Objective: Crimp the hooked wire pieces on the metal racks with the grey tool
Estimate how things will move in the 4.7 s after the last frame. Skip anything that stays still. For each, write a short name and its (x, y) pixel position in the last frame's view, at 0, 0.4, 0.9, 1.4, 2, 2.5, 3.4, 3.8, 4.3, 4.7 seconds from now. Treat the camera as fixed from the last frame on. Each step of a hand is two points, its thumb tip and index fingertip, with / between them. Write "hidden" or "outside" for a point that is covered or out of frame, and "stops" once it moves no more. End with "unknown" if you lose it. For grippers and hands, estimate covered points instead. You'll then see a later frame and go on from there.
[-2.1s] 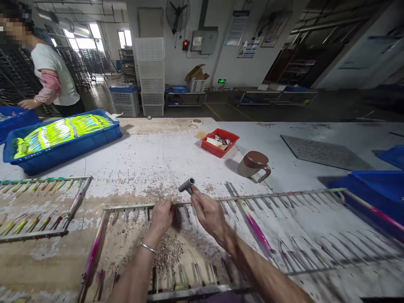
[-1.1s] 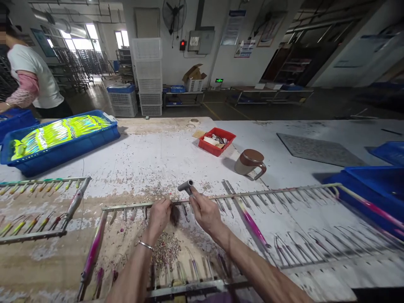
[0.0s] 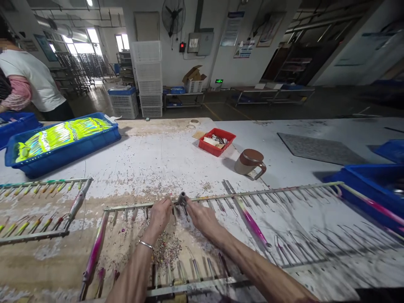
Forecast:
grey T-shaped metal hammer tool: (182, 199) (183, 198) (188, 184) (182, 197) (183, 198) (184, 191) (206, 197) (209, 200) (208, 199) (201, 188)
left hand: (170, 205)/(172, 209) (170, 205)/(172, 209) (169, 205)/(173, 209) (170, 206)/(172, 210) (171, 206)/(173, 209) (169, 206)/(173, 208) (169, 204)/(175, 204) (176, 206)/(180, 209) (176, 204)/(181, 205) (176, 202)/(180, 204)
right hand: (190, 203)/(184, 195) (190, 202)/(185, 195) (191, 198)/(186, 188) (188, 202)/(183, 194) (190, 203)/(185, 194) (189, 203)/(184, 192) (212, 208)/(208, 199) (214, 210)/(210, 201) (212, 210)/(209, 200) (205, 203)/(201, 190)

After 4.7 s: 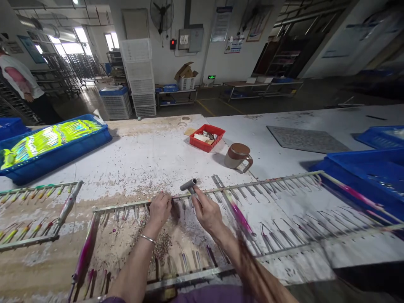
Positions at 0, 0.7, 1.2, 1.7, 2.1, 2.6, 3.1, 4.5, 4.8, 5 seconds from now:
grey T-shaped metal hammer tool: (189, 185) (180, 183) (176, 196) (185, 181) (184, 184) (176, 195) (185, 183) (181, 194) (184, 188) (184, 186)
right hand: (193, 199)/(190, 187) (182, 197)/(179, 187) (182, 202)/(178, 193) (187, 196)/(184, 185) (186, 197)/(182, 186) (180, 201)/(177, 192) (187, 196)/(184, 185) stops

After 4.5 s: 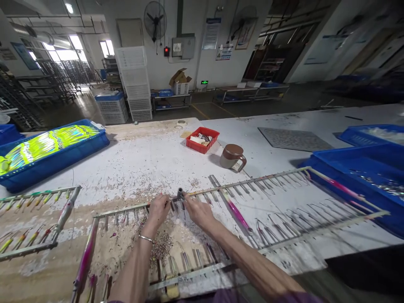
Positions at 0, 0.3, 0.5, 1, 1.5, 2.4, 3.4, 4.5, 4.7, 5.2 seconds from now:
grey T-shaped metal hammer tool: (181, 195) (182, 189) (183, 187) (181, 194) (194, 189) (192, 188) (182, 191) (187, 181) (182, 194) (186, 184)
left hand: (167, 202)/(170, 205) (167, 202)/(169, 205) (166, 202)/(169, 205) (167, 202)/(169, 205) (167, 199)/(171, 201) (174, 198)/(175, 201) stops
right hand: (187, 199)/(183, 190) (188, 199)/(184, 188) (187, 198)/(183, 187) (188, 200)/(184, 190) (198, 197)/(197, 189) (195, 196)/(192, 187) (187, 197)/(183, 189) (190, 195)/(186, 184) (187, 198)/(183, 189) (190, 197)/(186, 186)

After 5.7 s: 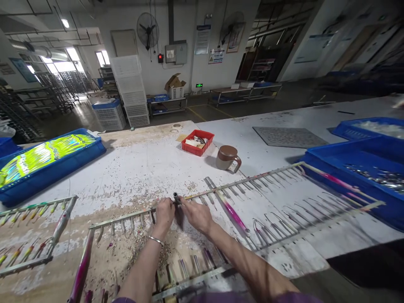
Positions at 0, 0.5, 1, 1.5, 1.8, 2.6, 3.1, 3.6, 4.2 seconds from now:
grey T-shaped metal hammer tool: (177, 199) (182, 187) (179, 197) (184, 188) (182, 191) (184, 187) (179, 197) stops
right hand: (183, 204)/(178, 196) (185, 200)/(182, 189) (185, 201)/(181, 193) (188, 200)/(183, 189) (187, 200)/(182, 191) (188, 200)/(183, 190) (186, 204)/(182, 195) (185, 204)/(180, 194) (189, 202)/(185, 193)

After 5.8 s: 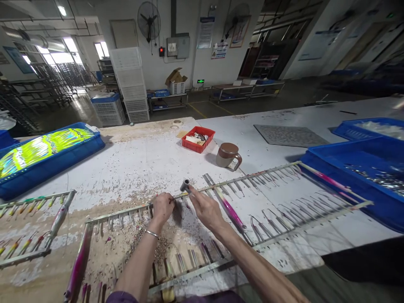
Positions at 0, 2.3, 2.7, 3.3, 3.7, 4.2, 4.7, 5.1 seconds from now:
grey T-shaped metal hammer tool: (186, 186) hidden hidden (189, 178) (188, 182) (184, 187) (194, 175) (196, 175)
left hand: (169, 202)/(172, 202) (178, 203)/(181, 207) (176, 199)/(180, 201) (176, 198)/(179, 200) (176, 198)/(180, 200) (175, 197)/(179, 199) stops

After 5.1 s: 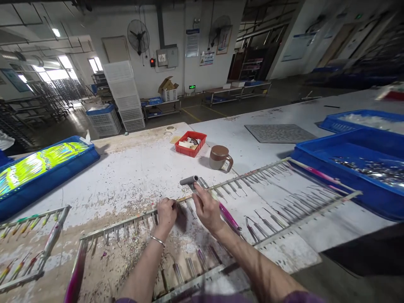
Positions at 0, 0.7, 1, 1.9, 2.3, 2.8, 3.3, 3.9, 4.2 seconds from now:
grey T-shaped metal hammer tool: (189, 181) (190, 180) (187, 181) (186, 195) (187, 195) (191, 184) (185, 196) (190, 185) (189, 187)

